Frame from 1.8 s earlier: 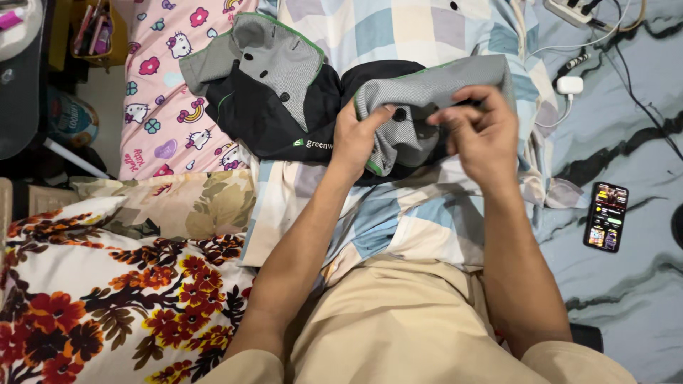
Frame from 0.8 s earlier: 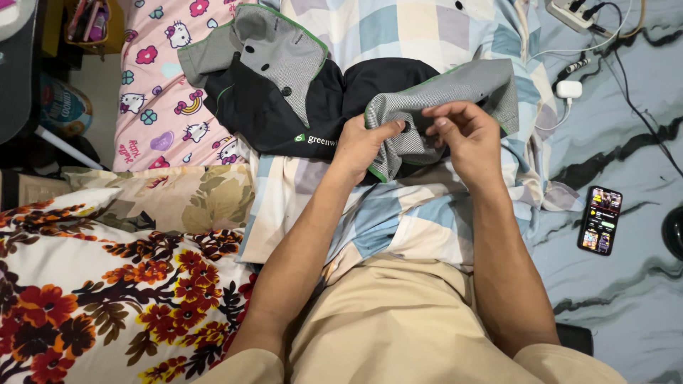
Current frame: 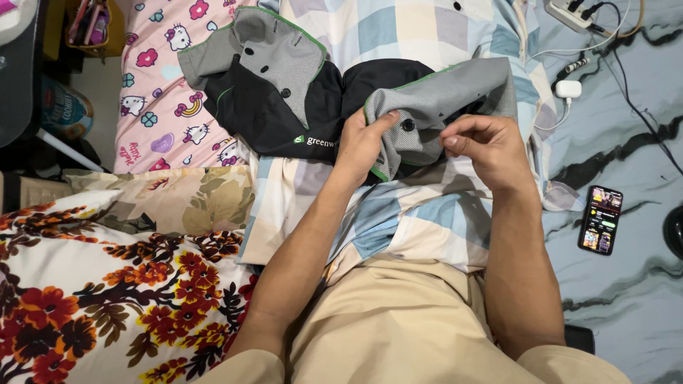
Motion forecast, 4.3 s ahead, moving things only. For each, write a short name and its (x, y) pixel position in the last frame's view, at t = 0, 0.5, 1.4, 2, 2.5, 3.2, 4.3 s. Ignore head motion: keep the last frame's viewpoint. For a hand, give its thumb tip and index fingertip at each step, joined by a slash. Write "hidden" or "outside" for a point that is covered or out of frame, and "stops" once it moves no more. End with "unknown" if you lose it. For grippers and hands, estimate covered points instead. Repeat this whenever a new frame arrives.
sewing needle with thread: (439, 137) (458, 115) (423, 126) (419, 123) (419, 123) (417, 125) hidden
right hand: (448, 142)/(446, 134) (462, 121)/(462, 114) (436, 124)/(436, 122) (429, 124)/(432, 115) (427, 122)/(431, 116) (422, 125)/(427, 118) (433, 121)/(431, 107)

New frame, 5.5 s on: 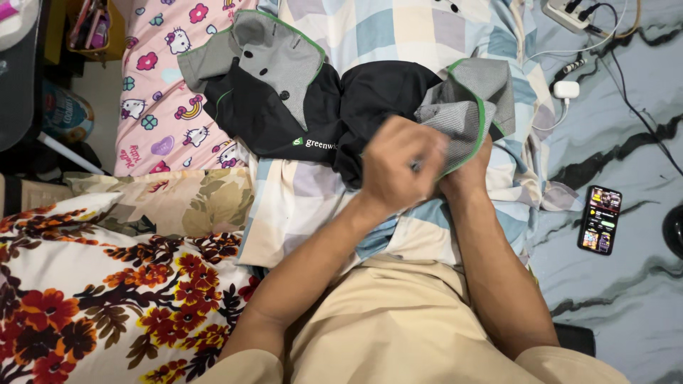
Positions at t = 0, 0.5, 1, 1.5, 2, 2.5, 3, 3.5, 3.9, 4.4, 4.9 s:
sewing needle with thread: hidden (424, 109) (386, 99) hidden hidden hidden hidden hidden (341, 59) hidden hidden
left hand: (441, 139)/(438, 135) (419, 115)/(423, 108) (391, 86)/(392, 88) (287, 36)/(294, 37) outside (201, 20)/(209, 20) (262, 27)/(264, 27) (210, 16)/(216, 17) (352, 59)/(350, 55) (393, 96)/(394, 95) (398, 40)/(393, 35)
right hand: (462, 116)/(454, 109) (443, 120)/(438, 112) (426, 126)/(437, 109) (433, 123)/(437, 110) (437, 120)/(442, 105) (439, 106)/(439, 93) (400, 122)/(399, 114) (466, 113)/(459, 91) (466, 123)/(444, 95) (407, 114)/(441, 80) (414, 103)/(410, 89)

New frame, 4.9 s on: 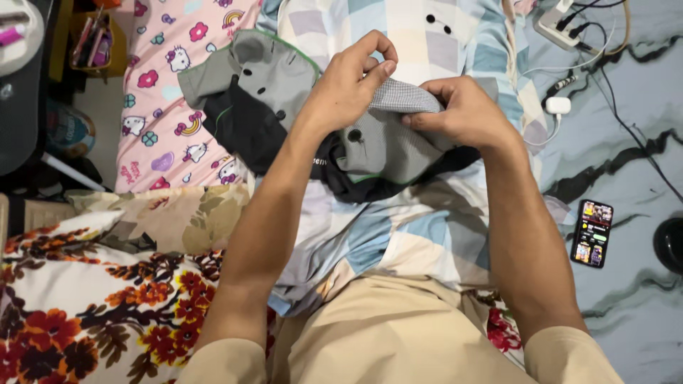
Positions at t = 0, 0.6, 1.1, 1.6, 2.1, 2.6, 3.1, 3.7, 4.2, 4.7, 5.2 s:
black and gray shirt with green trim: (357, 130) (354, 137) (352, 135) (361, 117) (363, 120) (362, 122) (362, 124) (361, 127) stops
sewing needle with thread: hidden hidden hidden (407, 27) (431, 26) (429, 33) (426, 35) hidden hidden hidden hidden
left hand: (392, 64)/(388, 59) outside (452, 66)/(458, 56) (397, 38)/(401, 27) (414, 40)/(427, 23) (404, 47)/(426, 26) (420, 40)/(421, 21) (419, 35)/(426, 20) (415, 39)/(420, 4) (415, 50)/(411, 35) (408, 39)/(407, 38)
right hand: (408, 122)/(405, 108) (434, 88)/(427, 77) (428, 56)/(425, 32) (443, 46)/(447, 27) (442, 54)/(445, 33) (440, 56)/(443, 34) (440, 63)/(438, 41) (439, 67)/(435, 46) (439, 70)/(437, 49) stops

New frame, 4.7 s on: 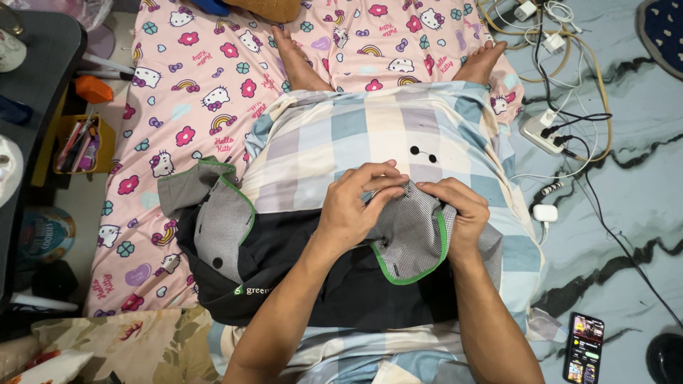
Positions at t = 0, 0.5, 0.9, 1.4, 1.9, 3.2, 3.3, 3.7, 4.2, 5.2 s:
left hand: (400, 191)/(396, 177) (392, 181)/(392, 174) (393, 175)/(394, 158) (399, 180)/(398, 154) (384, 179)/(389, 168) (393, 194)/(397, 185) (393, 194)/(397, 185) (390, 193)/(397, 186) (394, 194)/(396, 187) (397, 220)/(399, 184)
right hand: (425, 200)/(423, 182) (423, 201)/(421, 185) (405, 205)/(407, 187) (407, 198)/(407, 181) (408, 200)/(408, 184) (425, 198)/(427, 183) (425, 198)/(427, 183) (425, 198)/(427, 183) (426, 194)/(432, 179) (400, 182)/(394, 178)

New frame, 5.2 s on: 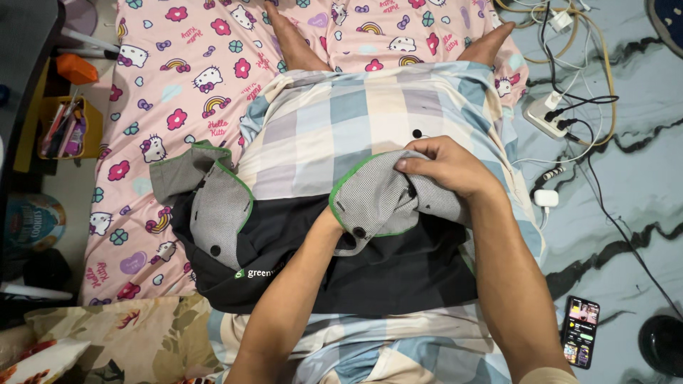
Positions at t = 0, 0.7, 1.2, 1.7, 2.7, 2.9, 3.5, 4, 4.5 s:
left hand: (397, 205)/(399, 169) (390, 194)/(395, 170) (390, 193)/(392, 176) (388, 190)/(392, 179) (325, 159)/(318, 143) (390, 191)/(394, 162) (391, 185)/(393, 166) (385, 181)/(384, 164) (384, 177)/(380, 152)
right hand: (402, 167)/(394, 163) (403, 205)/(408, 180) (397, 199)/(402, 181) (392, 196)/(398, 178) (405, 181)/(411, 175) (401, 176)/(406, 169) (396, 179)/(397, 172) (526, 139)/(519, 139) (648, 147)/(644, 159)

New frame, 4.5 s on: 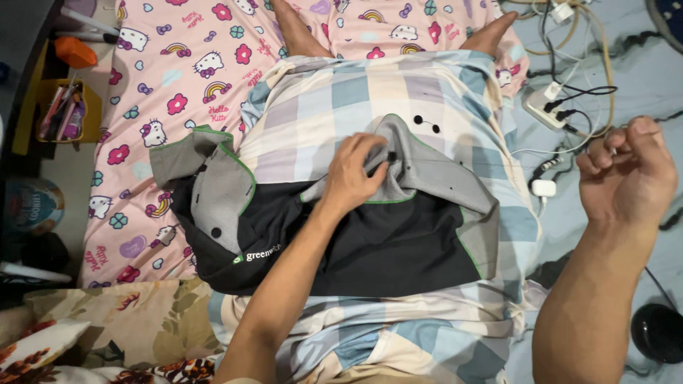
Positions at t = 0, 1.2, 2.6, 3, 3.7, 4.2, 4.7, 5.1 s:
black and gray shirt with green trim: (337, 222) (329, 210) (331, 233) stops
sewing needle with thread: hidden (399, 231) (382, 300) (391, 278) (408, 264) (391, 278) stops
left hand: (384, 164)/(380, 139) (322, 222)/(351, 214) (363, 271)/(368, 261) (361, 258)/(366, 245) (368, 260)/(371, 247) (371, 261)/(374, 254) stops
right hand: (645, 135)/(641, 147) (403, 236)/(404, 233) (390, 304)/(393, 297) (397, 282)/(400, 278) (417, 269)/(417, 259) (404, 282)/(402, 271) (403, 280)/(405, 275) (401, 285)/(403, 281)

